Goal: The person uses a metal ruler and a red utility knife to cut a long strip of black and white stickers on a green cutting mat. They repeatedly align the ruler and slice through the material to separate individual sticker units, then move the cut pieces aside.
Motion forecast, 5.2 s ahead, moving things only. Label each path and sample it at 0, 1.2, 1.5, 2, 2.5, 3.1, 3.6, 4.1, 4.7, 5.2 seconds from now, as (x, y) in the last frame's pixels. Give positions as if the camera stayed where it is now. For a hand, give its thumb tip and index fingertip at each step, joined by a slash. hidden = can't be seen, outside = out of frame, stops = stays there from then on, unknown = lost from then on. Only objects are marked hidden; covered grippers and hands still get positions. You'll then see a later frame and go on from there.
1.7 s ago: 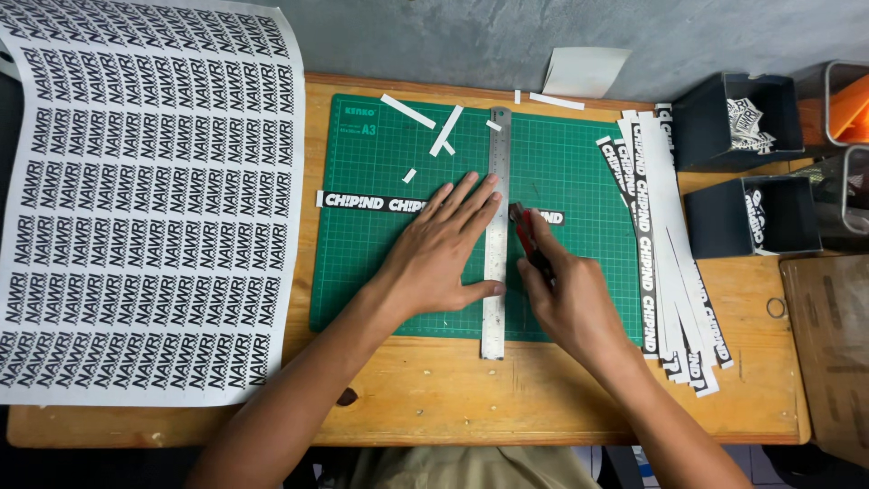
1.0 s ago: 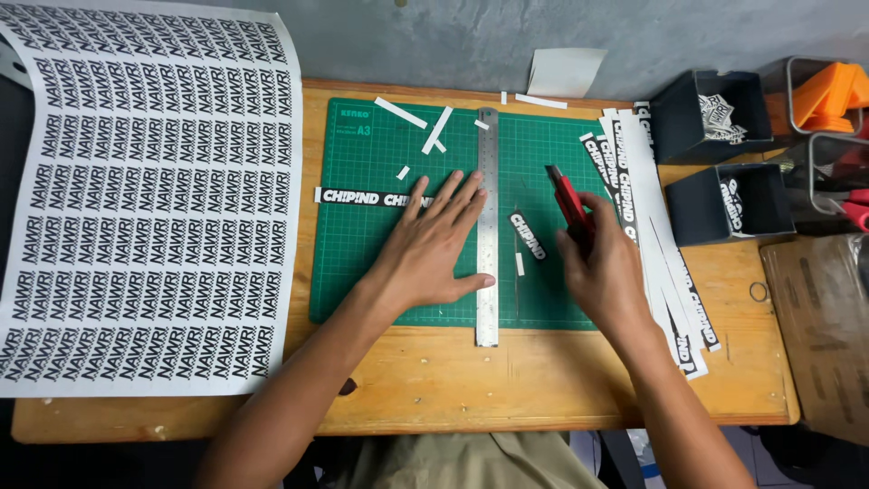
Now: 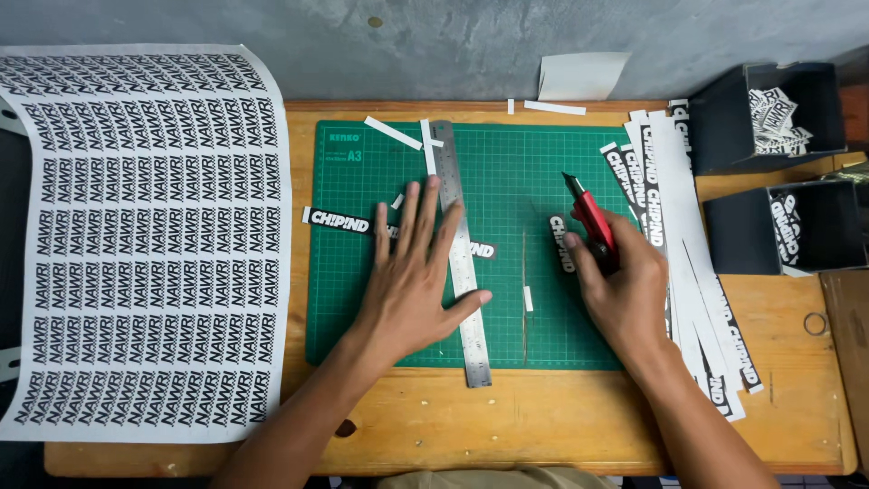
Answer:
red utility knife: (591, 217) (520, 274) (524, 267) (528, 265) (528, 265) (640, 213) (638, 199) (613, 209) (601, 213) (600, 212)
black and white CHIPIND sticker strip: (401, 232) (417, 272) (422, 256) stops
left hand: (488, 296)/(457, 203) (468, 319)/(453, 247) (483, 319)/(467, 233) (468, 330)/(456, 239) (474, 316)/(452, 230) (473, 314)/(452, 228) (475, 313)/(453, 228) (475, 315)/(450, 226) (474, 316)/(449, 229) (468, 312)/(449, 228)
right hand: (567, 239)/(581, 216) (513, 303)/(520, 284) (517, 299)/(530, 285) (523, 296)/(534, 287) (522, 294)/(522, 251) (596, 235)/(604, 232) (599, 215)/(609, 215) (584, 227)/(597, 220) (576, 232)/(591, 228) (576, 233)/(592, 225)

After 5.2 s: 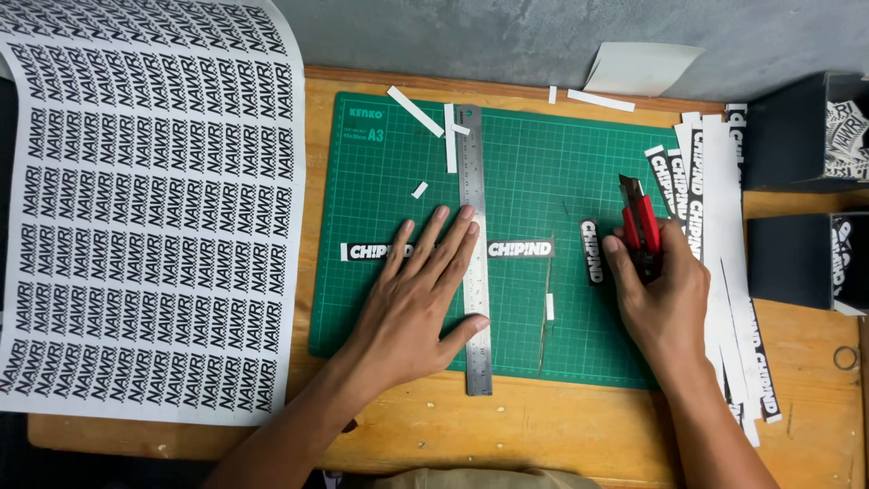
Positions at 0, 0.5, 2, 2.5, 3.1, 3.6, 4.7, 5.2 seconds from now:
red utility knife: (639, 223) (634, 224) (634, 224) (641, 220) (506, 274) (495, 278) (500, 306) (541, 225)
black and white CHIPIND sticker strip: (445, 250) (445, 250) (444, 249) (442, 250) (441, 249) (441, 251) (407, 249) (405, 253)
left hand: (489, 318)/(479, 227) (487, 318)/(475, 226) (486, 319)/(481, 231) (486, 321)/(478, 232) (484, 326)/(473, 262) stops
right hand: (611, 243)/(629, 235) (606, 245)/(623, 236) (606, 244)/(623, 235) (611, 241)/(629, 235) (500, 307)/(509, 245) (482, 312)/(491, 246) (493, 342)/(498, 280) (511, 266)/(534, 215)

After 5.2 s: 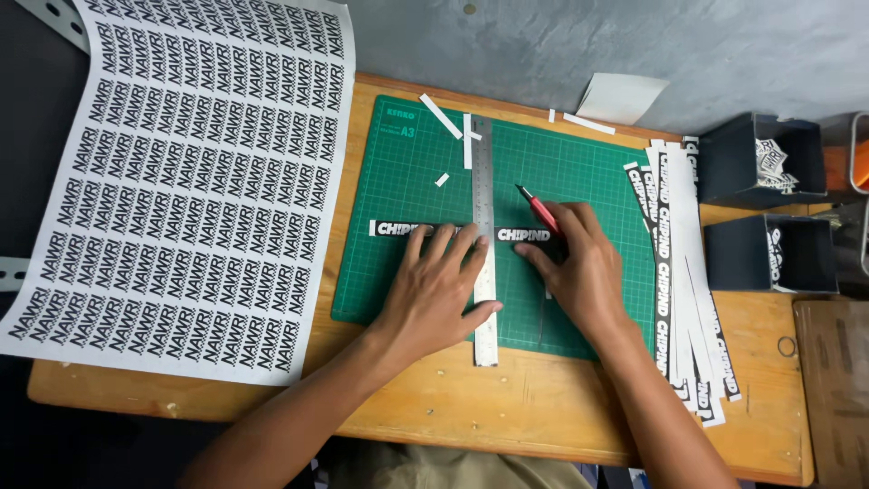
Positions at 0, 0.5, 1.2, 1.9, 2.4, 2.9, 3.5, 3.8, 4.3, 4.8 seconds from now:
red utility knife: (545, 215) (529, 253) (547, 248) (537, 253) (537, 257) (537, 255) (543, 254) (542, 254) (552, 250) (567, 242)
black and white CHIPIND sticker strip: (429, 231) (432, 227) (468, 235) (491, 228) stops
single CHIPIND sticker: (524, 235) (526, 228) (585, 206) stops
left hand: (494, 305)/(483, 244) (492, 301)/(489, 239) (475, 270)/(488, 216) (482, 275)/(494, 228) (493, 276)/(492, 210) (502, 297)/(492, 218) stops
right hand: (518, 250)/(539, 206) (528, 267)/(520, 238) (546, 274)/(544, 241) (538, 276)/(536, 235) (539, 279)/(537, 239) (539, 285)/(536, 249) (541, 281)/(540, 250) (541, 281)/(542, 251) (551, 274)/(550, 246) (557, 265)/(560, 239)

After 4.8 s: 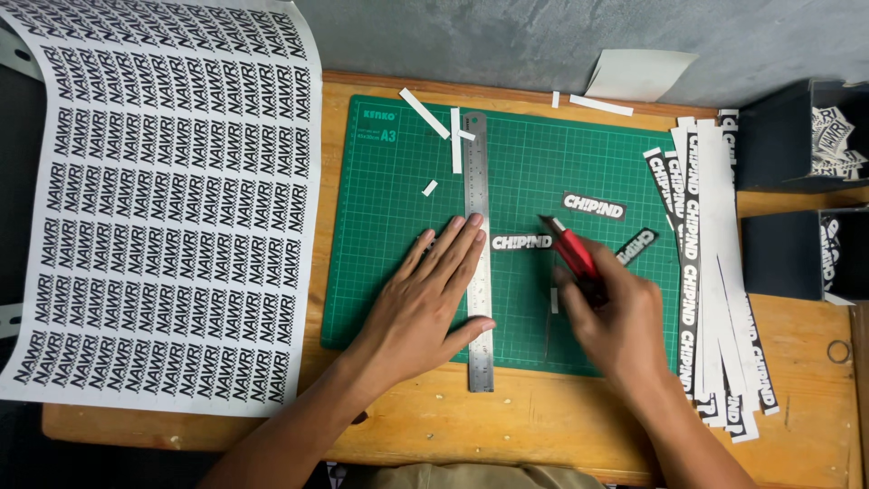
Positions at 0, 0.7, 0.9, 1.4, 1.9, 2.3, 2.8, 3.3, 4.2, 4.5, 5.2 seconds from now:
red utility knife: (572, 253) (589, 237) (578, 240) (575, 244) (631, 229) (587, 238) (585, 239) (559, 254) (558, 254) (560, 255) (597, 245)
right hand: (560, 279)/(563, 250) (564, 258)/(566, 232) (556, 261)/(557, 239) (559, 268)/(559, 243) (595, 239)/(606, 219) (567, 260)/(569, 237) (567, 261)/(570, 238) (553, 280)/(555, 257) (558, 281)/(557, 256) (556, 283)/(556, 257) (558, 255)/(560, 236)

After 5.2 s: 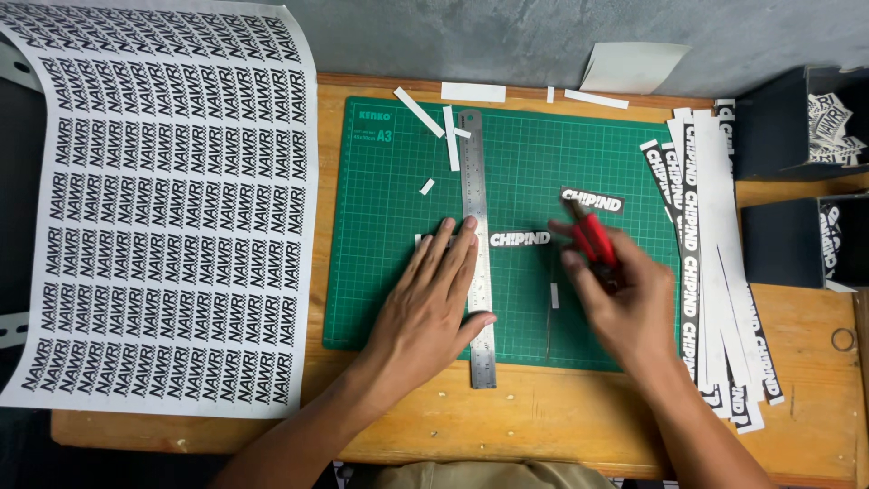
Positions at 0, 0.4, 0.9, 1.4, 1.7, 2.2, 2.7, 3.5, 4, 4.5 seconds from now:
red utility knife: (593, 239) (621, 209) (590, 226) (584, 226) (511, 262) (501, 265) (499, 289) (642, 219) (550, 261) (515, 283)
black and white CHIPIND sticker strip: (485, 240) (486, 240) (485, 240) (484, 240) (483, 242) (481, 240) (439, 242) (446, 244) (486, 255) (497, 260)
single CHIPIND sticker: hidden hidden hidden hidden hidden (486, 311) (486, 311) (632, 240) (636, 228) (636, 228)
left hand: (498, 317)/(477, 241) (497, 316)/(477, 249) (496, 316)/(476, 249) (495, 317)/(477, 246) (494, 318)/(478, 248) (491, 321)/(479, 261) (482, 319)/(477, 269) (435, 287)/(424, 248) (478, 311)/(452, 255) (490, 318)/(473, 244)
right hand: (555, 251)/(557, 232) (580, 236)/(585, 210) (561, 245)/(566, 225) (563, 254)/(578, 217) (510, 293)/(513, 227) (492, 296)/(498, 236) (490, 320)/(487, 256) (610, 242)/(648, 197) (534, 283)/(544, 244) (523, 309)/(514, 276)

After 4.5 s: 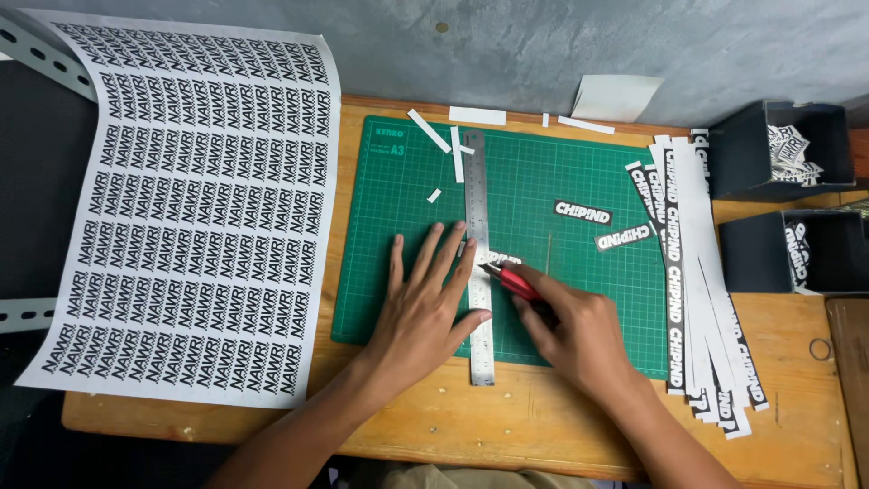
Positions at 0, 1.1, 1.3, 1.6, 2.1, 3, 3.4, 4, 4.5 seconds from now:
red utility knife: (513, 281) (521, 248) (534, 245) (538, 258) stops
black and white CHIPIND sticker strip: (497, 259) (515, 232) (517, 231) (520, 239) (513, 233) stops
left hand: (490, 312)/(476, 243) (494, 321)/(484, 245) (508, 318)/(497, 241) (515, 314)/(509, 244) (493, 311)/(483, 243) (499, 330)/(487, 236) (500, 326)/(481, 221) (502, 325)/(476, 225) (504, 320)/(475, 221)
right hand: (521, 305)/(512, 274) (521, 265)/(520, 246) (529, 262)/(531, 239) (537, 281)/(543, 258) (533, 274)/(534, 257) (539, 273)/(533, 235) stops

